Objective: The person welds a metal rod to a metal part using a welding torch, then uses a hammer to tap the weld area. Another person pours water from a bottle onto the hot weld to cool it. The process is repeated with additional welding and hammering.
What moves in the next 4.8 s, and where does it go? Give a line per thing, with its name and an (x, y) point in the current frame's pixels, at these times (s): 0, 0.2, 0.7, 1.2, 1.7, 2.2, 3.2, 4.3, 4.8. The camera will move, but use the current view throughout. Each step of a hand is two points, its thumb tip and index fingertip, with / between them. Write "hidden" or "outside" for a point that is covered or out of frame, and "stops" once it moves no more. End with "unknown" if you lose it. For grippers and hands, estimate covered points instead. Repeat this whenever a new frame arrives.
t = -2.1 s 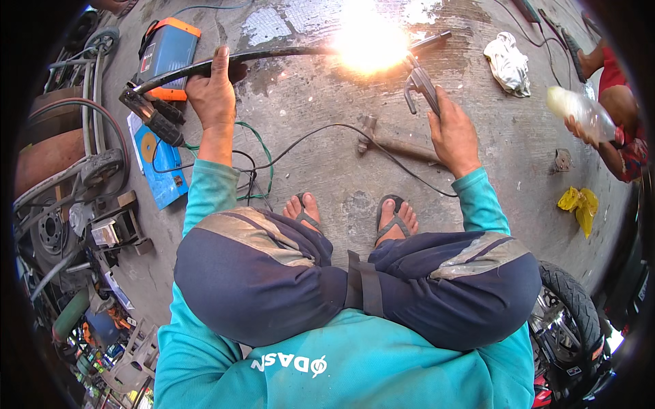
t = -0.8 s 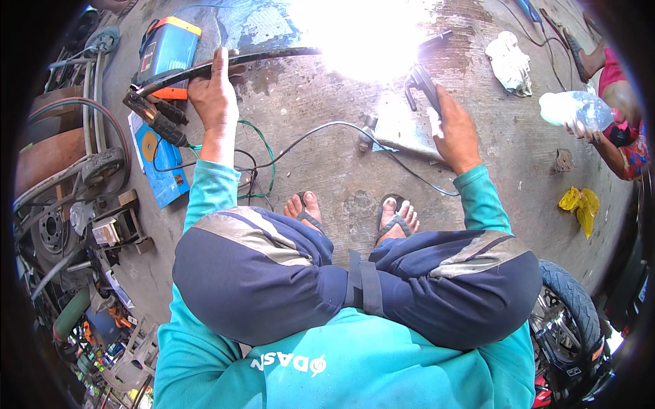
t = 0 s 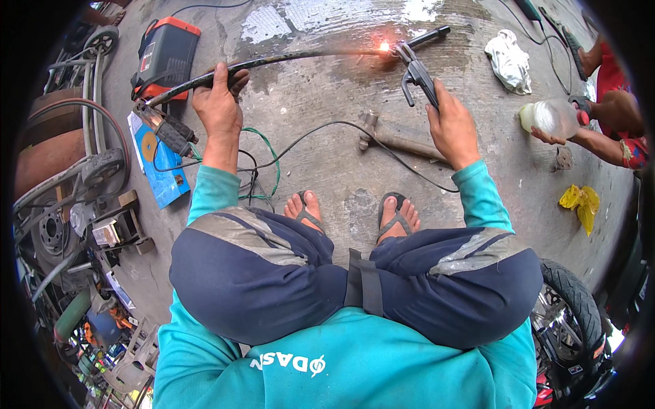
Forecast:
long metal rod with welded end part: (297, 55) (295, 55) (295, 51) (295, 52) (294, 52) (297, 51) (293, 44) (286, 41) (283, 41)
welding ground clamp: (167, 129) (166, 129) (167, 125) (167, 125) (168, 125) (169, 122) (157, 110) stops
left hand: (219, 66)/(225, 66) (220, 64)/(226, 64) (221, 62)/(227, 61) (221, 62)/(226, 62) (222, 62)/(226, 63) (221, 62)/(225, 63) (215, 50)/(220, 58) (218, 42)/(221, 50) (217, 41)/(222, 50)
right hand: (429, 107)/(437, 79) (428, 104)/(435, 78) (428, 103)/(433, 75) (428, 103)/(432, 76) (427, 102)/(432, 74) (429, 99)/(434, 73) (428, 93)/(434, 67) stops

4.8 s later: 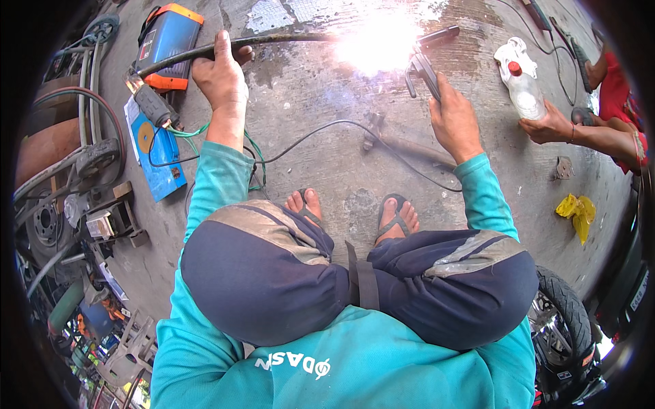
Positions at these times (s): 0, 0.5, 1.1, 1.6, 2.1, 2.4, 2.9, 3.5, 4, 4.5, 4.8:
long metal rod with welded end part: (292, 37) (291, 38) (301, 39) (306, 37) (312, 51) (310, 58) (313, 57) (307, 60) (306, 59) (313, 58) (323, 57)
black welding electrode holder: (427, 74) (425, 74) (445, 69) (463, 88) (465, 114) (477, 140) (476, 142) (473, 141) (471, 141) (511, 176) (505, 233)
welding ground clamp: (152, 102) (151, 102) (165, 98) (164, 101) (183, 113) (193, 125) (195, 125) (193, 125) (192, 126) (191, 129) (194, 122)
left hand: (222, 33)/(226, 43) (222, 34)/(226, 44) (227, 36)/(234, 38) (254, 35)/(254, 32) (244, 59)/(247, 67) (248, 68)/(254, 73) (250, 67)/(255, 70) (249, 67)/(254, 74) (247, 68)/(250, 73) (249, 74)/(250, 75) (251, 72)/(255, 75)
right hand: (433, 101)/(440, 75) (434, 102)/(439, 74) (446, 97)/(456, 74) (464, 115)/(475, 93) (465, 145)/(470, 128) (475, 167)/(475, 156) (469, 167)/(471, 158) (466, 166)/(464, 156) (466, 166)/(464, 159) (489, 186)/(494, 182) (487, 233)/(483, 239)

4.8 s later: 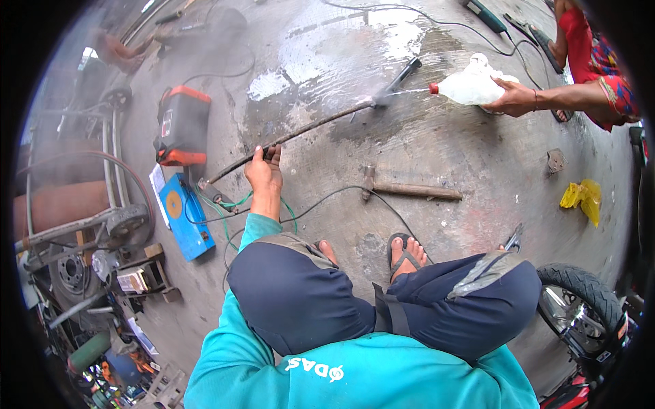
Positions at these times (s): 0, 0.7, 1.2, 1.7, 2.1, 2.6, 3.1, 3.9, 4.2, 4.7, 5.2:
long metal rod with welded end part: (312, 125) (297, 120) (253, 126) (324, 127) (316, 132) (312, 133) (313, 132) (312, 133) (307, 131) (308, 128) (295, 117)
black welding electrode holder: (514, 240) (497, 248) (557, 241) hidden hidden hidden hidden hidden hidden hidden hidden
welding ground clamp: (215, 194) (191, 181) (188, 170) (218, 176) (223, 190) (225, 190) (226, 188) (219, 196) (216, 194) (214, 206) (193, 194)
left hand: (256, 148)/(259, 150) (239, 133)/(243, 134) (234, 127)/(242, 127) (252, 148)/(255, 144) (256, 153)/(255, 149) (253, 151)/(256, 147) (244, 148)/(253, 138) (230, 152)/(247, 158) (228, 150)/(247, 153) (222, 161)/(238, 154) (207, 141)/(227, 136)
right hand: (498, 246)/(496, 253) (473, 269)/(482, 278) (408, 124)/(417, 112) (228, 216)/(227, 212) (267, 228)/(265, 226) (297, 265)/(295, 261) (313, 268)/(302, 258) (319, 266)/(310, 257) (323, 268)/(316, 258) (338, 289)/(317, 273) (420, 195)/(413, 182)

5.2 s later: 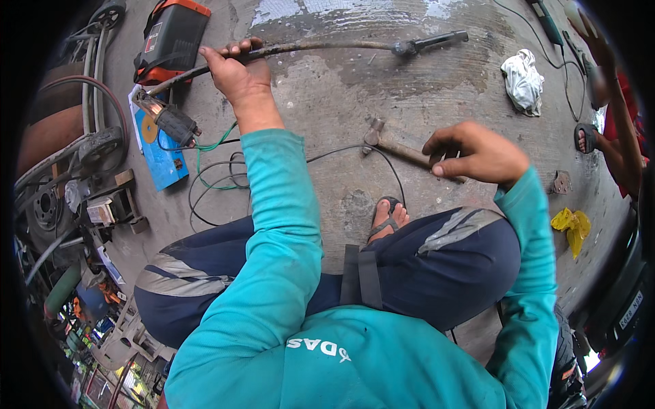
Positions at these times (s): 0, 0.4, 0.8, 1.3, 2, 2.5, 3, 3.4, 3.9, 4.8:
long metal rod with welded end part: (312, 45) (314, 43) (309, 47) (309, 53) (312, 57) (308, 61) (312, 61) (311, 63) (315, 63) (309, 65)
hammer with wooden handle: (407, 152) (406, 153) (402, 153) (426, 70) (424, 75) (440, 77) (429, 78) (432, 77) (432, 91) (450, 83)
welding ground clamp: (170, 119) (160, 125) (161, 132) (164, 139) (163, 135) (162, 135) (163, 132) (164, 132) (165, 132) (169, 128)
left hand: (198, 57)/(224, 53) (194, 45)/(226, 51) (196, 48)/(229, 58) (199, 52)/(237, 65) (213, 47)/(249, 69) (221, 49)/(250, 71) (226, 49)/(251, 75) (232, 49)/(255, 75) (235, 48)/(258, 76) (216, 55)/(247, 75)
right hand: (436, 176)/(430, 156) (419, 168)/(422, 153) (419, 173)/(423, 157) (432, 94)/(441, 72) (429, 98)/(439, 80) (432, 102)/(445, 86) (432, 103)/(442, 87) (432, 101)/(443, 86) (432, 112)/(443, 98) (440, 105)/(452, 95)

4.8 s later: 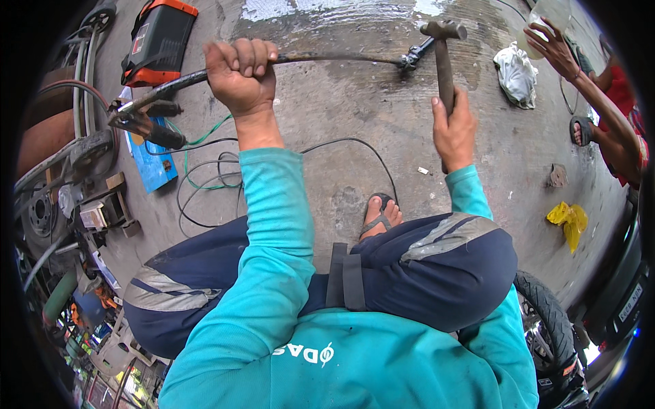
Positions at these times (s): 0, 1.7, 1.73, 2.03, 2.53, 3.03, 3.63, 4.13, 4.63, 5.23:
long metal rod with welded end part: (295, 57) (299, 49) (299, 49) (298, 44) (282, 53) (300, 46) (301, 53) (296, 48) stops
hammer with wooden handle: (444, 76) (426, 79) (425, 79) (432, 68) (434, 127) (438, 123) (437, 80) (422, 68) stops
welding ground clamp: (152, 126) (158, 129) (158, 129) (158, 121) (156, 125) (162, 115) (172, 130) (163, 122) (164, 122) (171, 130)
left hand: (199, 50)/(232, 69) (187, 59)/(213, 56) (187, 59)/(214, 56) (188, 54)/(212, 50) (188, 50)/(211, 50) (191, 53)/(216, 47) (193, 74)/(213, 69) (187, 71)/(209, 65) (185, 68)/(206, 62) (188, 72)/(209, 67)
right hand: (434, 98)/(446, 88) (418, 103)/(427, 94) (420, 101)/(430, 92) (420, 92)/(431, 85) (405, 206)/(411, 191) (431, 153)/(447, 141) (427, 105)/(434, 96) (419, 91)/(432, 96) (419, 84)/(431, 94) (417, 80)/(424, 97)

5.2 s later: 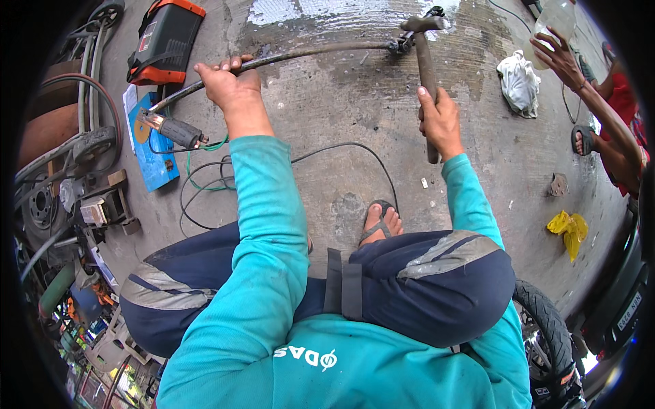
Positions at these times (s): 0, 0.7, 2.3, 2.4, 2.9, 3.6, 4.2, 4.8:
long metal rod with welded end part: (302, 52) (308, 54) (307, 71) (304, 76) (313, 65) (320, 58) stops
black welding electrode holder: hidden hidden (521, 208) (524, 192) (404, 30) outside outside (496, 100)
hammer with wooden handle: (426, 74) (429, 83) (459, 172) (459, 172) hidden hidden hidden hidden
welding ground clamp: (174, 130) (179, 124) (221, 120) (224, 128) (229, 112) (214, 103) stops
left hand: (193, 73)/(213, 69) (198, 69)/(222, 70) (225, 76)/(244, 74) (236, 75)/(252, 74) (272, 63)/(278, 67) (116, 187)/(121, 183) (118, 206)/(119, 201) (130, 181)/(139, 170)
right hand: (419, 87)/(426, 104) (423, 99)/(431, 111) (510, 200)/(499, 191) (518, 187)/(506, 174) (422, 36)/(406, 30) outside outside/(425, 18) (473, 111)/(481, 109)

